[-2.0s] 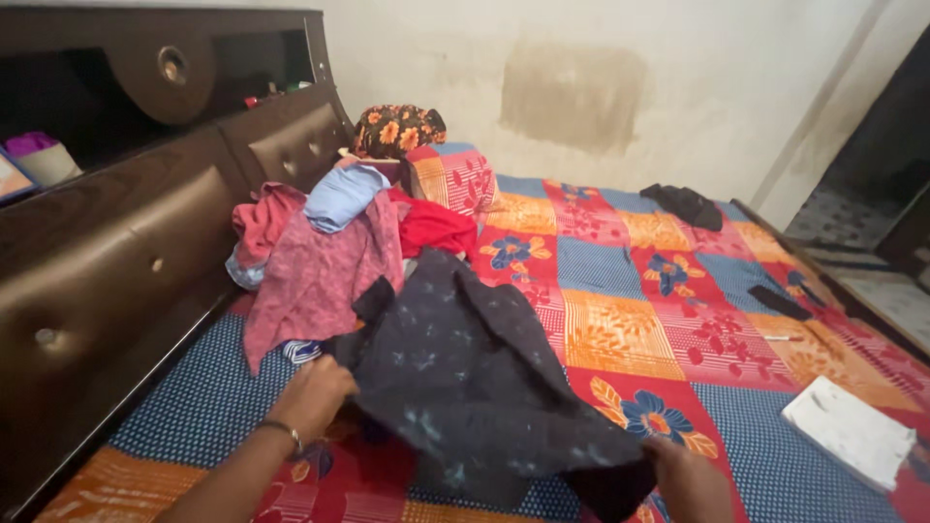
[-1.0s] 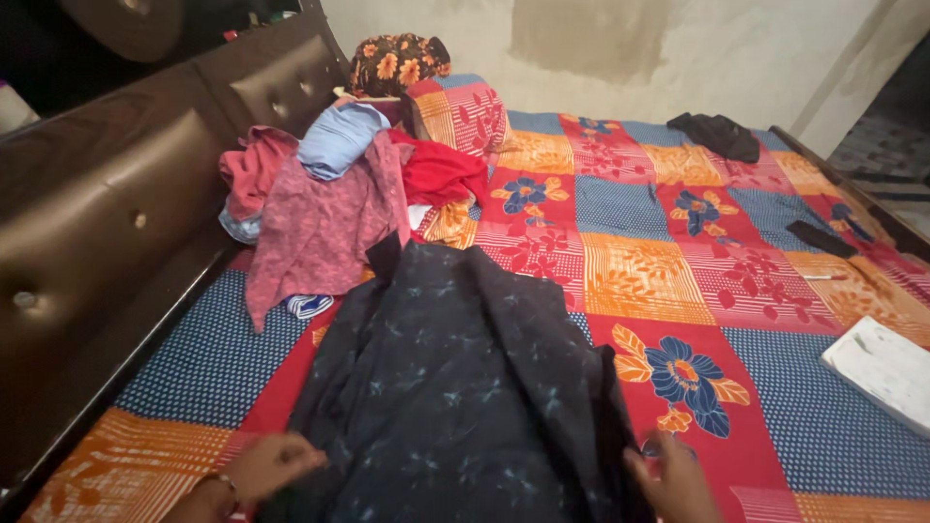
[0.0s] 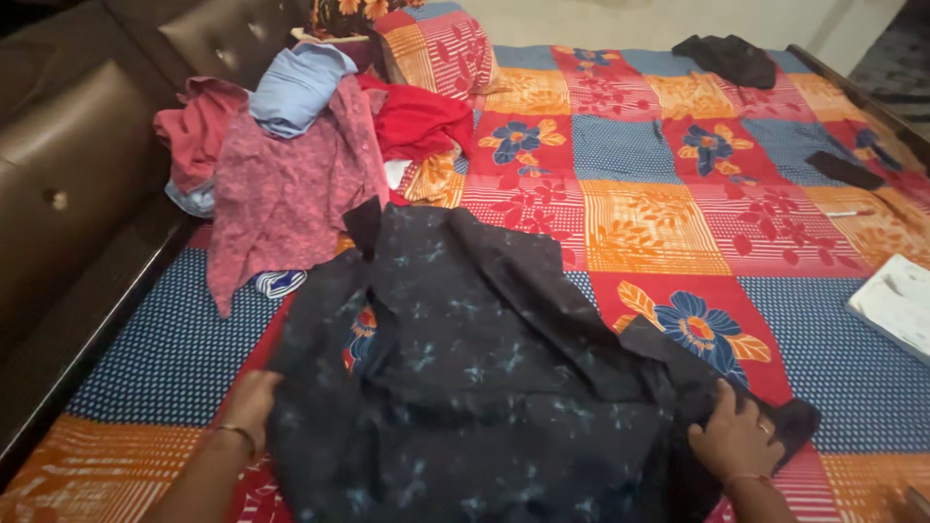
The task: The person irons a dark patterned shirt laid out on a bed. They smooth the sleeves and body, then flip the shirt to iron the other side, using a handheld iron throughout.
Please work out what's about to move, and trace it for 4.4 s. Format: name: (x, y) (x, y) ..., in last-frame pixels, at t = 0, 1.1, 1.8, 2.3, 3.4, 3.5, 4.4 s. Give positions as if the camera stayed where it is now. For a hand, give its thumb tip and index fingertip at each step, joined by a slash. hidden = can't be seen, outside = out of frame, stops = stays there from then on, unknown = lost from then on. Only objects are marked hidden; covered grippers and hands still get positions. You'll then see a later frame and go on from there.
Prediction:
dark patterned long-sleeved shirt: (477, 385) (466, 396) (472, 426) (457, 413) (435, 357) (437, 359) (475, 361)
left hand: (277, 376)/(281, 386) outside outside (357, 388)/(347, 365) (380, 246)/(398, 226) (377, 245)/(395, 224) (384, 278)/(373, 242)
right hand: (694, 425)/(735, 384) (727, 420)/(742, 414) (766, 415)/(787, 401) (588, 362)/(607, 341) (516, 272)/(500, 258) (528, 271)/(519, 258) (604, 295)/(625, 289)

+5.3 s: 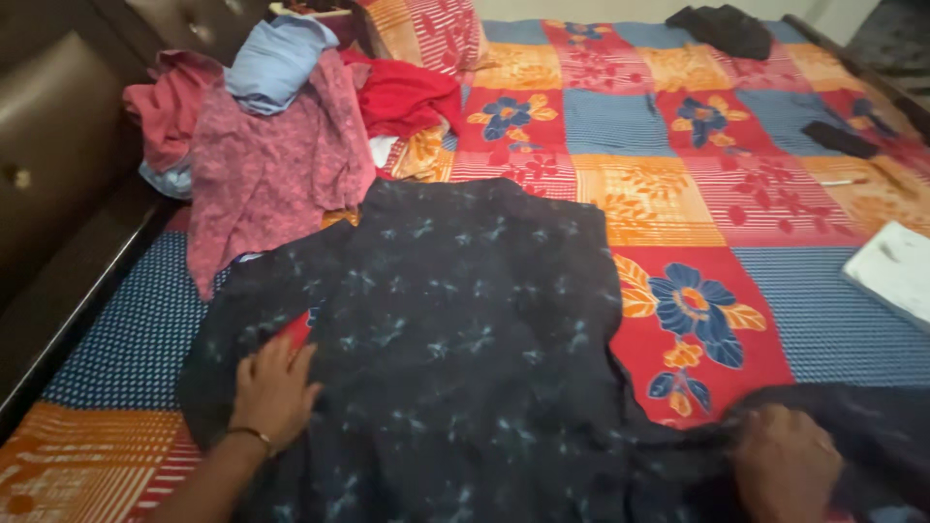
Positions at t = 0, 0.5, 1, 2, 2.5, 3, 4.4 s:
dark patterned long-sleeved shirt: (472, 378) (465, 386) (465, 386) (465, 386) (470, 373) (457, 367) (448, 364)
blue and white clothes iron: (889, 516) (889, 516) (904, 467) (482, 430) (406, 429) (362, 458) (354, 459)
left hand: (318, 392)/(313, 347) (329, 439)/(320, 383) (332, 441)/(327, 375) outside/(316, 428) (247, 447)/(241, 456) (224, 427)/(212, 399) (184, 304)/(210, 286)

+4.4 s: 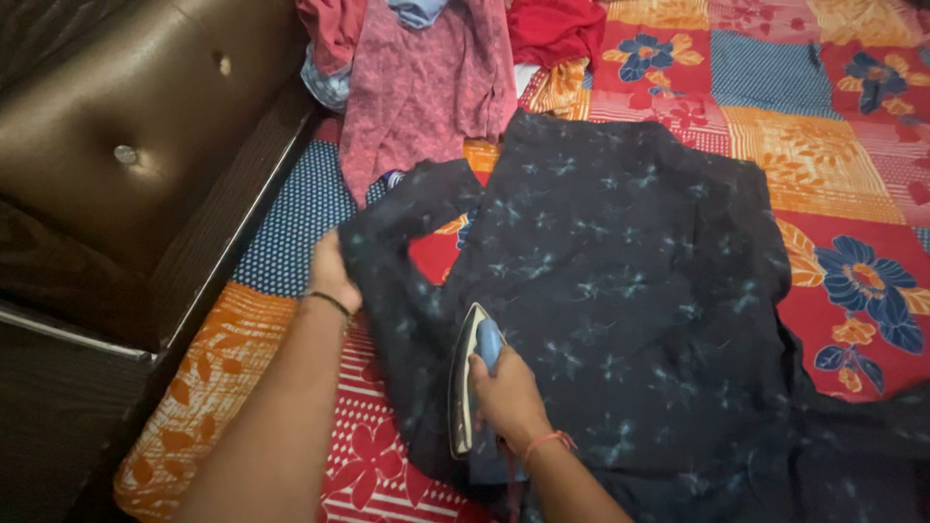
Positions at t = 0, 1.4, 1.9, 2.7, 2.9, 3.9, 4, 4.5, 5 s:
dark patterned long-sleeved shirt: (613, 312) (613, 304) (612, 318) (615, 302) (614, 299) (614, 306) (618, 307) (621, 300) (607, 291)
blue and white clothes iron: (487, 389) (473, 394) (455, 412) (438, 400) (436, 397) (438, 398) (443, 407) (442, 353) (439, 315)
left hand: (347, 223)/(367, 209) (291, 185)/(285, 189) (346, 282)/(335, 276) (386, 258)/(395, 253) (384, 236)/(387, 231) (448, 306)/(451, 298) (452, 302)/(465, 295) (393, 217)/(413, 209) (322, 253)/(304, 270)
right hand: (473, 358)/(483, 350) (459, 355)/(472, 353) (436, 383)/(440, 364) (420, 373)/(441, 365) (420, 379)/(442, 370) (419, 371)/(438, 365) (423, 380)/(444, 374) (427, 329)/(449, 330) (424, 286)/(441, 280)

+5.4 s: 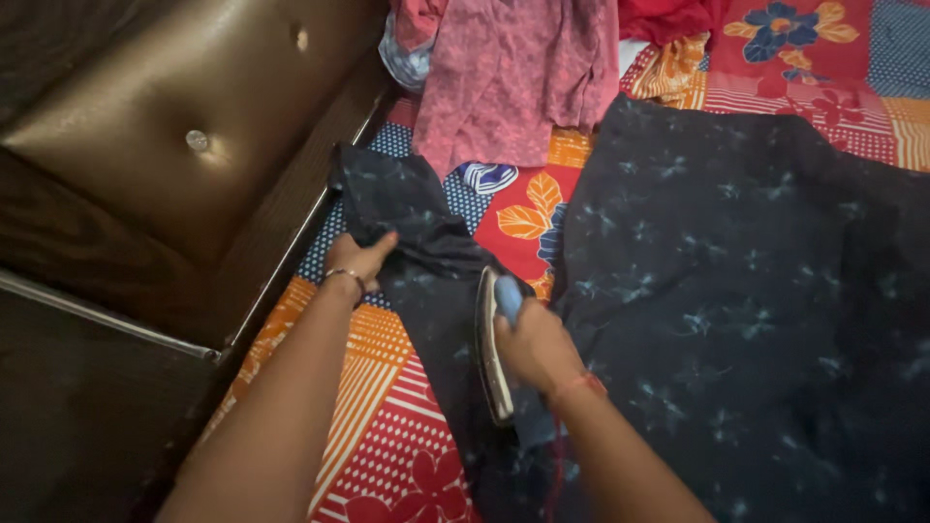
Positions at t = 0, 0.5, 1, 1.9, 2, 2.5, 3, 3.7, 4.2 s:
dark patterned long-sleeved shirt: (741, 346) (755, 351) (756, 345) (762, 346) (755, 348) (758, 347) (755, 345) (762, 351) (756, 367)
blue and white clothes iron: (511, 349) (494, 349) (525, 371) (516, 338) (510, 320) (504, 341) (491, 342) (578, 375) (650, 407)
left hand: (394, 238)/(359, 233) (387, 282)/(381, 289) (469, 237)/(481, 225) (452, 228)/(457, 209) (444, 249)/(452, 216) (407, 293)/(379, 237) (411, 286)/(390, 288) (392, 292)/(376, 300) (417, 324)/(409, 322)
right hand: (501, 327)/(522, 329) (472, 316)/(502, 314) (508, 330)/(534, 331) (503, 309)/(527, 310) (498, 297)/(522, 294) (487, 309)/(509, 306) (469, 297)/(501, 292) (563, 344)/(590, 345) (640, 377)/(657, 389)

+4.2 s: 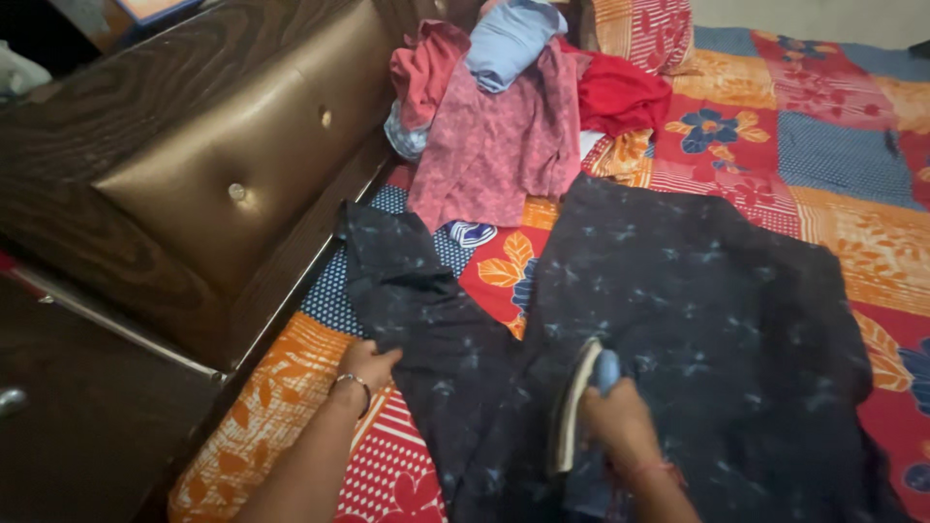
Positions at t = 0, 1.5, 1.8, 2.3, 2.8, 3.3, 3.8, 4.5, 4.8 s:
dark patterned long-sleeved shirt: (683, 385) (659, 385) stops
blue and white clothes iron: (596, 414) (609, 400) (662, 424) (770, 456) (798, 502) outside outside outside outside
left hand: (398, 353)/(390, 353) (511, 412)/(516, 351) (495, 440)/(503, 355) (485, 444)/(495, 355) (519, 420)/(538, 380) outside/(630, 491) outside/(631, 511) outside/(617, 506) outside/(607, 507)
right hand: (587, 388)/(602, 400) (606, 371)/(623, 371) (666, 381)/(689, 383) (777, 436)/(801, 452) (812, 483)/(827, 504) outside outside outside outside

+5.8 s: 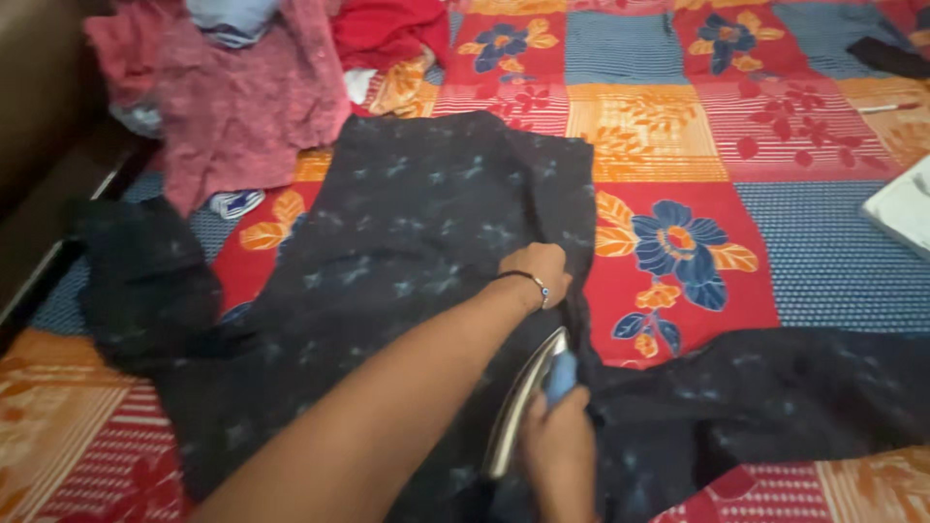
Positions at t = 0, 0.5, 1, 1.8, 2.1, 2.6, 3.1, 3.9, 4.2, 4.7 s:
dark patterned long-sleeved shirt: (414, 305) (405, 314) (414, 313) (439, 307) (453, 307) (430, 263) (395, 267) stops
blue and white clothes iron: (538, 410) (532, 426) (533, 381) (525, 330) (526, 300) (526, 300) (534, 309) (496, 245) (485, 247) (488, 259)
left hand: (566, 277)/(554, 273) (579, 260)/(578, 262) (622, 200)/(626, 185) (386, 304)/(373, 227) (390, 311)/(373, 234) (386, 311)/(370, 236) (390, 303)/(369, 230) (388, 307)/(371, 230) (386, 310)/(370, 229) (384, 317)/(368, 236)
right hand: (538, 388)/(566, 399) (521, 380)/(553, 386) (530, 352)/(557, 358) (524, 286)/(548, 283) (578, 200)/(599, 214) (552, 190)/(564, 173) (561, 332)/(580, 311) (514, 239)/(545, 206) (497, 244)/(526, 207) (500, 253)/(524, 213)

